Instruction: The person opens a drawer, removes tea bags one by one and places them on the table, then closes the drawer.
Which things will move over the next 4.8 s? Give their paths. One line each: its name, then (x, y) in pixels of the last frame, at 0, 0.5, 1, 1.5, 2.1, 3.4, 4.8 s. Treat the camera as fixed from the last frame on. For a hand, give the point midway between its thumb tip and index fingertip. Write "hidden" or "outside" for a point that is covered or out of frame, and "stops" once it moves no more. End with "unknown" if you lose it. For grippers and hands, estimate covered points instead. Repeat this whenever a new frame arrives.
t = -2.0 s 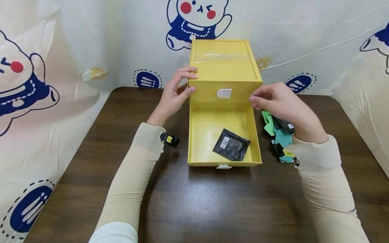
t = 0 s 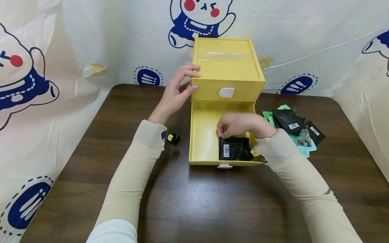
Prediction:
black tea bag with barcode: (234, 148) (233, 147) (241, 137) (264, 125) (292, 122) (290, 118) (290, 118)
right hand: (218, 138) (218, 133) (226, 120) (251, 106) (285, 105) (295, 100) (227, 170)

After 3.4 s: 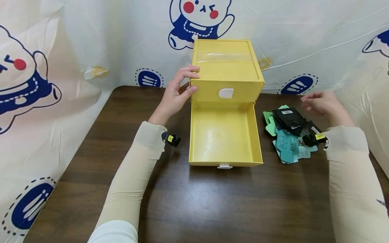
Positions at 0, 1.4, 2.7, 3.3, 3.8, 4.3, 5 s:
yellow drawer with white tab: (225, 135) (224, 135) (223, 111) (222, 109) stops
right hand: (295, 100) (226, 170) (225, 119) (225, 109) (225, 121) (216, 127) (215, 137)

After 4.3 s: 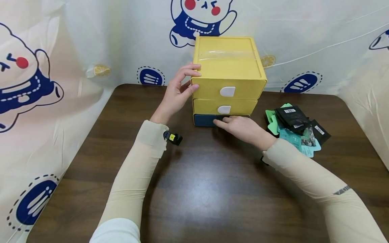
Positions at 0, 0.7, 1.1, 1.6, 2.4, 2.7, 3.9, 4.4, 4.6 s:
dark blue drawer: (218, 120) (220, 126) (221, 134) (222, 142) (221, 150) stops
black tea bag with barcode: hidden hidden (210, 127) (210, 127) (210, 127) (210, 127) (209, 145) (210, 147) (209, 150)
right hand: (218, 125) (217, 136) (217, 153) (219, 173) (216, 191) (211, 153) (199, 140) (201, 134) (199, 136)

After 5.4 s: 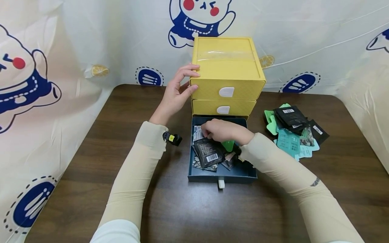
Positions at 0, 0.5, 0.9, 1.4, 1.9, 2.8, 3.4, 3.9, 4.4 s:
black tea bag with barcode: (209, 152) (215, 145) (237, 134) (278, 120) (303, 124) (302, 134) (306, 147) (310, 162) (310, 162)
right hand: (202, 136) (212, 128) (237, 118) (283, 109) (315, 119) (311, 122) (285, 105) (216, 119) (193, 139)

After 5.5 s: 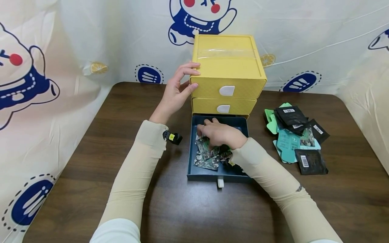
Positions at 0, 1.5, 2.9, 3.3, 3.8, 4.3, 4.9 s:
patterned tea bag with green label: (210, 148) (217, 140) (306, 131) (306, 135) (305, 142) (305, 151) (305, 151)
right hand: (198, 143) (210, 127) (312, 123) (312, 128) (310, 129) (292, 111) (217, 116)

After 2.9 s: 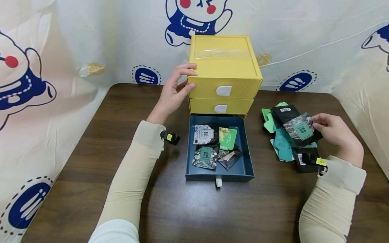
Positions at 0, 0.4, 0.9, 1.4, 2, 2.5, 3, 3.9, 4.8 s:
patterned tea bag with green label: (302, 130) (302, 133) (301, 141) (301, 149) stops
white and black tea bag: (205, 134) (205, 134) (205, 134) (205, 134) (205, 134) (201, 136) (199, 139) (204, 141) (210, 138)
right hand: (308, 122) (308, 127) (306, 127) (288, 110) (214, 116) (194, 129) (193, 139) (194, 137) (203, 122)

